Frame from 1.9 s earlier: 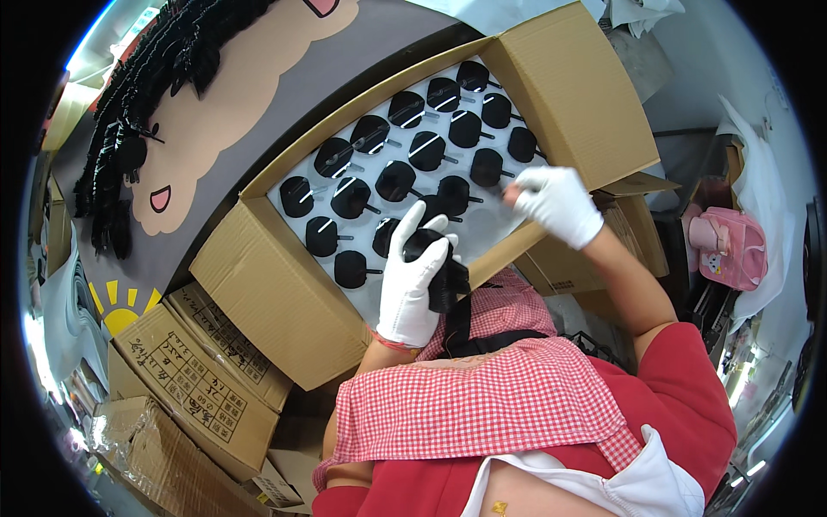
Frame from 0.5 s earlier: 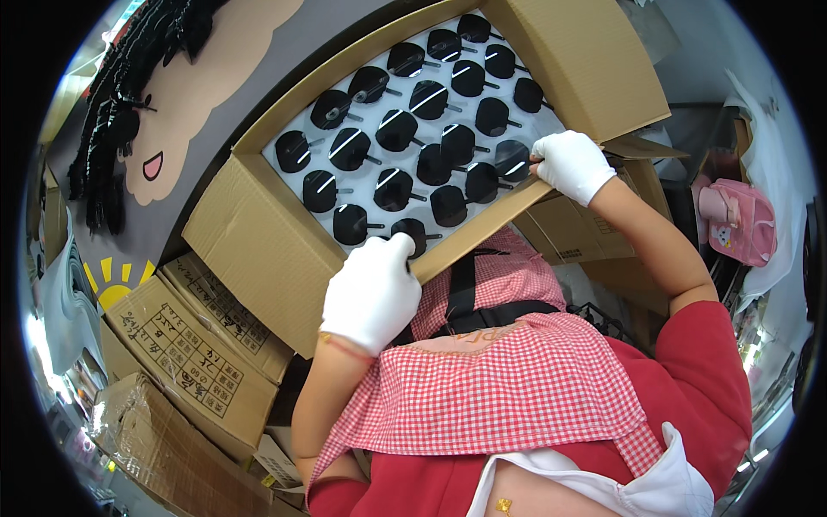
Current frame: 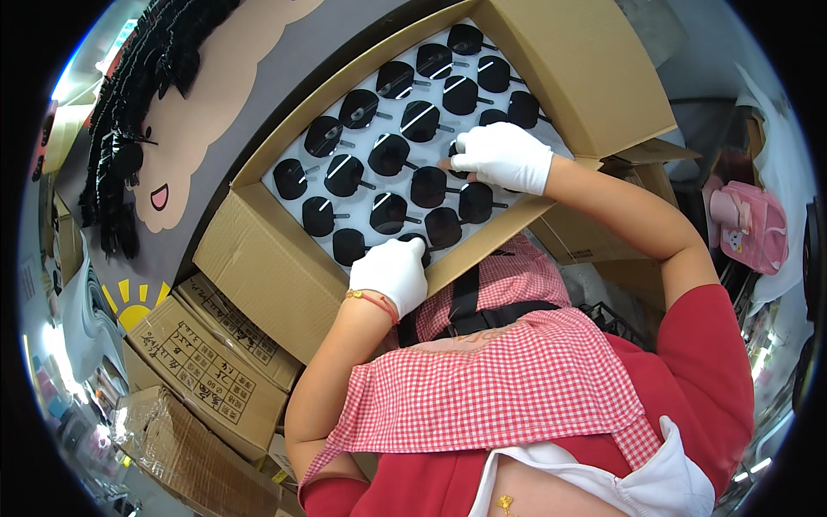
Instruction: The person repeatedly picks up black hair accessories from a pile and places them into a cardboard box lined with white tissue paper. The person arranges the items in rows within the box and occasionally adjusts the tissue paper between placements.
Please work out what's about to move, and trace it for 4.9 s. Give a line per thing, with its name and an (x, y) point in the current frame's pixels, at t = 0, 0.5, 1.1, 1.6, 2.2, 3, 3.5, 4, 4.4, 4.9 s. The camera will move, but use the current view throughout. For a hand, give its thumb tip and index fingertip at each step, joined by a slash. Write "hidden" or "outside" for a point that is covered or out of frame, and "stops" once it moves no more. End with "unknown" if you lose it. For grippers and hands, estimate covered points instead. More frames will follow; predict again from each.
stack of black lenses: (416, 251) (446, 225) (484, 196) (493, 182) (457, 190) (389, 237) (331, 322) (374, 220) (379, 225) (376, 234)
white tissue sheet: hidden hidden hidden hidden outside outside (402, 157) (415, 168) stops
left hand: (412, 268)/(412, 257) (442, 243)/(460, 226) (480, 169)/(477, 146) (504, 162)/(498, 134) (442, 158)/(453, 137) (351, 206)/(367, 183) (320, 325)/(328, 250) (350, 200)/(336, 183) (368, 208)/(353, 182) (350, 208)/(333, 198)
right hand: (467, 172)/(443, 162) (407, 173)/(387, 152) (510, 198)/(515, 188) (514, 206)/(531, 194) outside outside (432, 242)/(401, 213) (405, 205)/(392, 158) (401, 216)/(405, 204) (384, 114)/(391, 104)

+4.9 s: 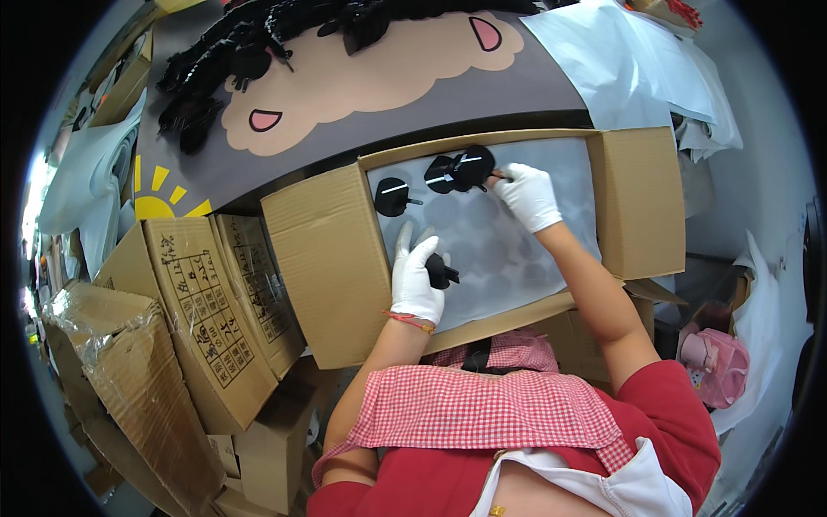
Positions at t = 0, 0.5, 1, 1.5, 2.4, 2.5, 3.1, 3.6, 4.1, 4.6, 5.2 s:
stack of black lenses: (438, 271) (459, 239) (475, 249) (438, 295) (476, 280) (474, 284) hidden hidden hidden hidden hidden
stack of black lenses: hidden hidden hidden hidden hidden hidden hidden hidden (362, 22) (362, 30) (425, 68)
black lens with tab: (474, 164) (569, 154) stops
black lens with tab: hidden hidden hidden (467, 210) (577, 194) stops
left hand: (432, 239)/(410, 223) (460, 211)/(439, 190) (482, 232)/(474, 213) (432, 266)/(427, 253) (465, 250)/(466, 237) (463, 255)/(465, 242) (405, 289)/(421, 298) (436, 211)/(414, 174) (361, 67)/(316, 24) (374, 61)/(333, 28) (431, 99)/(377, 29)
right hand: (488, 179)/(495, 174) (582, 166)/(587, 164) (485, 265)/(491, 258) (485, 221)/(490, 218) (488, 294)/(492, 286) (485, 297)/(489, 290) (504, 263)/(508, 257) (551, 191)/(551, 180) (390, 6)/(381, 0) (381, 25)/(369, 15) (443, 67)/(451, 47)

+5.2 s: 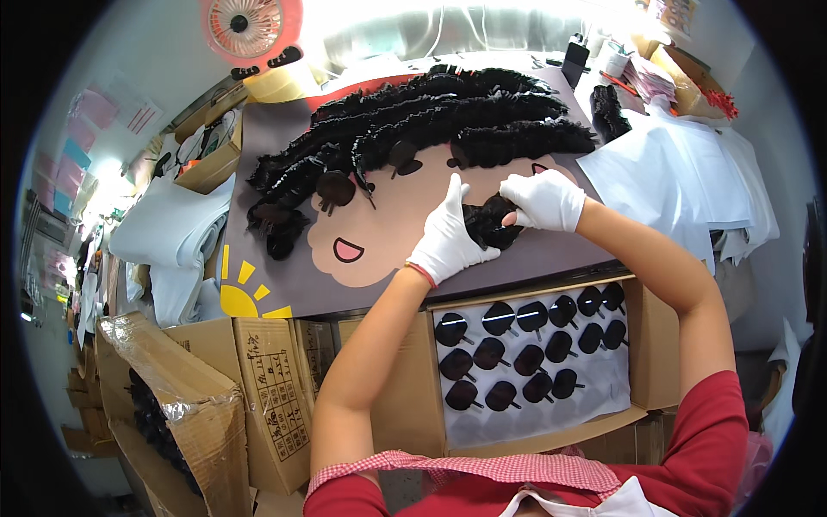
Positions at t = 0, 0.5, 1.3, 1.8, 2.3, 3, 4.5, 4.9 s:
stack of black lenses: (488, 222) (475, 227) (468, 374) (452, 450) (436, 439) (548, 411) hidden hidden
black lens with tab: hidden hidden hidden (502, 427) (559, 410) (591, 364) hidden hidden
left hand: (492, 250)/(448, 177) (488, 252)/(442, 172) (470, 373)/(442, 320) (464, 449)/(456, 401) (443, 445)/(448, 397) (560, 412)/(563, 383) (565, 418)/(565, 415) (566, 420)/(571, 416)
right hand: (504, 220)/(512, 199) (490, 229)/(486, 203) (491, 350)/(496, 343) (515, 443)/(522, 433) (571, 422)/(576, 417) (611, 381)/(616, 373) (605, 219)/(615, 212) (604, 206)/(609, 204)

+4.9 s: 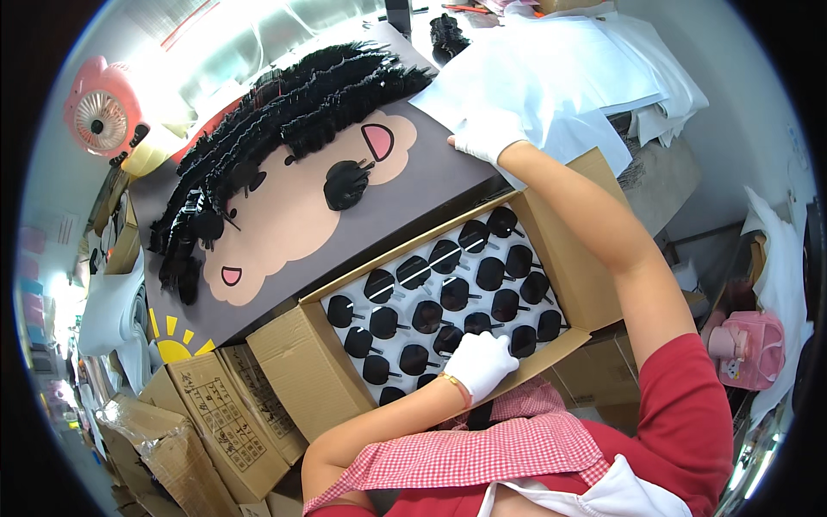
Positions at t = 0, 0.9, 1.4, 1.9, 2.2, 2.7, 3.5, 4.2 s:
stack of black lenses: hidden (444, 371) (396, 383) (350, 409) (404, 372) (409, 359) (404, 362) (422, 354)
white tissue sheet: (517, 90) (493, 93) outside (455, 313) (444, 315) (429, 321) stops
black lens with tab: hidden hidden hidden hidden hidden hidden (445, 250) (487, 231)
left hand: (499, 366)/(505, 360) (444, 354)/(453, 324) (366, 353)/(393, 342) (321, 386)/(345, 360) (390, 348)/(388, 323) (404, 339)/(395, 318) (391, 335)/(382, 320) (415, 333)/(410, 314)
right hand: (461, 134)/(470, 130) (485, 92)/(487, 85) outside (474, 387)/(471, 379) (451, 326)/(435, 287) (423, 355)/(430, 345) (471, 256)/(477, 247) (432, 357)/(441, 344)

